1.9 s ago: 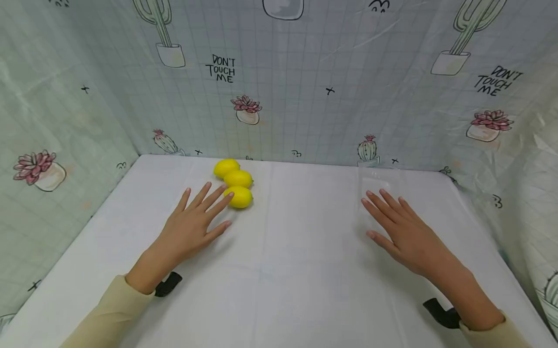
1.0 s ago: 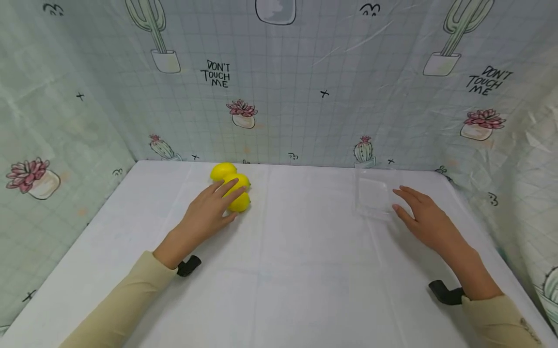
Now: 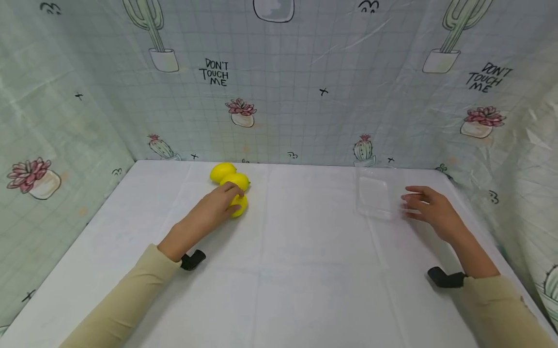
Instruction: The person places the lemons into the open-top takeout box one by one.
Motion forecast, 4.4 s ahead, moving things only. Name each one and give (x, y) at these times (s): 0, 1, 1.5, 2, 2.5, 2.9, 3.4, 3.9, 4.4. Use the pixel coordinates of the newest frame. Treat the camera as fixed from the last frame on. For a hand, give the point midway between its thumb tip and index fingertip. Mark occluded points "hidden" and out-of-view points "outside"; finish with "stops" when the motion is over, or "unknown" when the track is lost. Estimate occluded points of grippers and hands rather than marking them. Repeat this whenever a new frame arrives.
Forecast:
yellow lemon: (236, 205) (239, 212) (236, 215) (240, 209) (247, 197) (252, 199) (256, 201) (271, 204) (289, 202)
clear plastic takeout box: (377, 192) (370, 193) (367, 194) (365, 193) stops
left hand: (239, 205) (234, 215) (234, 217) (241, 212) (250, 199) (257, 200) (261, 204) (276, 207) (294, 205)
right hand: (406, 193) (392, 193) (389, 191) (388, 190) stops

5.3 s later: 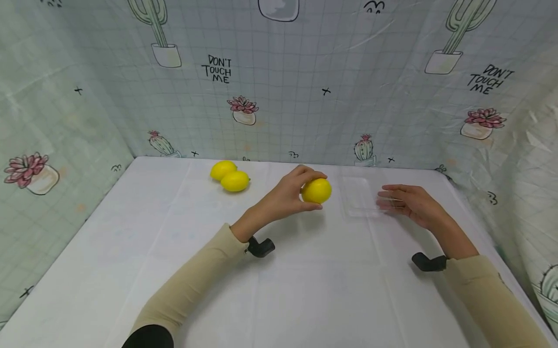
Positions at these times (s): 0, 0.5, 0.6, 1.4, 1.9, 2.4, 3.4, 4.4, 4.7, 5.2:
yellow lemon: (317, 191) (328, 185) (329, 184) (339, 177) (340, 170) (348, 164) (362, 162) (358, 186) stops
left hand: (322, 194) (332, 187) (334, 186) (343, 179) (343, 171) (350, 165) (364, 162) (343, 152) (315, 153) (263, 173)

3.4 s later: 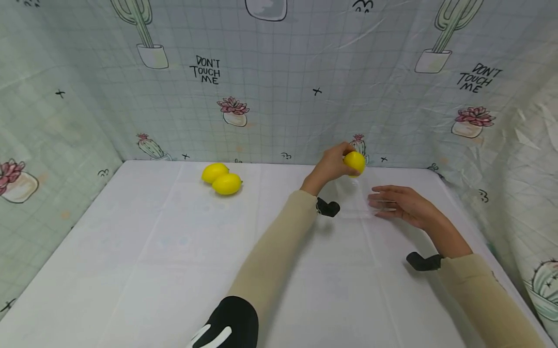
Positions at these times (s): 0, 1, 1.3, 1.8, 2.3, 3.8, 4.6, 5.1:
yellow lemon: (354, 162) (349, 187) stops
yellow lemon: (227, 184) (227, 184) (227, 184) (227, 183) (227, 183) (227, 197) (230, 172) (232, 172)
left hand: (356, 162) (335, 153) (306, 154) (254, 175) (225, 181) (228, 201) (235, 173) (234, 167)

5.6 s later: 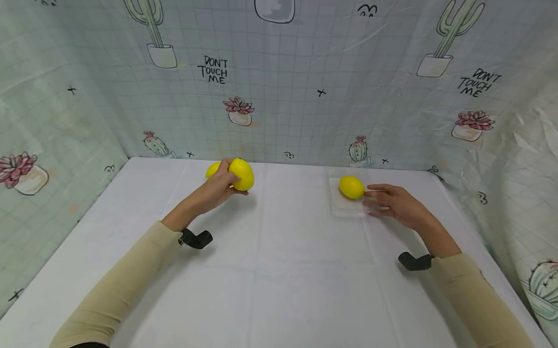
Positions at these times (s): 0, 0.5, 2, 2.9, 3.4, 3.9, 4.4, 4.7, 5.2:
yellow lemon: (242, 175) (244, 172) (258, 171) (279, 171) (289, 170) (293, 169) (294, 169) (295, 168) (300, 170)
left hand: (239, 170) (246, 168) (260, 171) (282, 169) (292, 168) (295, 168) (296, 169) (296, 167) (303, 168)

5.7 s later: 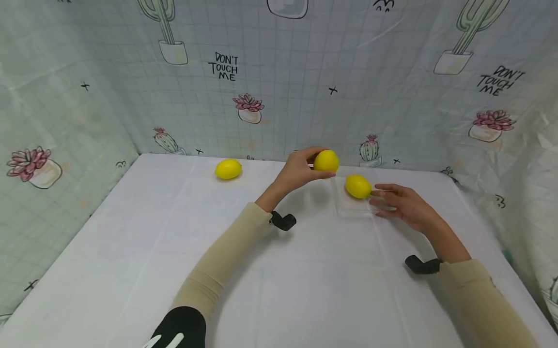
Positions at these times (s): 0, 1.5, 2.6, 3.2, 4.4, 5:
yellow lemon: (326, 162) (368, 161) (366, 184) (353, 195) stops
left hand: (330, 162) (372, 159) (370, 185) (351, 176) (225, 170) (224, 177)

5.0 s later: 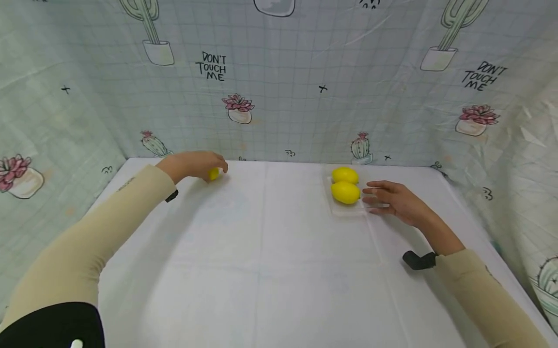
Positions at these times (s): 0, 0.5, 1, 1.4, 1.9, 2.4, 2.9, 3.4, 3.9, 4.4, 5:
yellow lemon: (214, 173) (207, 177) (207, 184) (199, 196) (203, 198) (206, 182) (209, 178) (225, 176) (234, 176) (243, 179) (251, 184)
left hand: (215, 179) (205, 179) (207, 187) (197, 196) (203, 201) (209, 184) (210, 174) (227, 174) (235, 175) (244, 179) (253, 184)

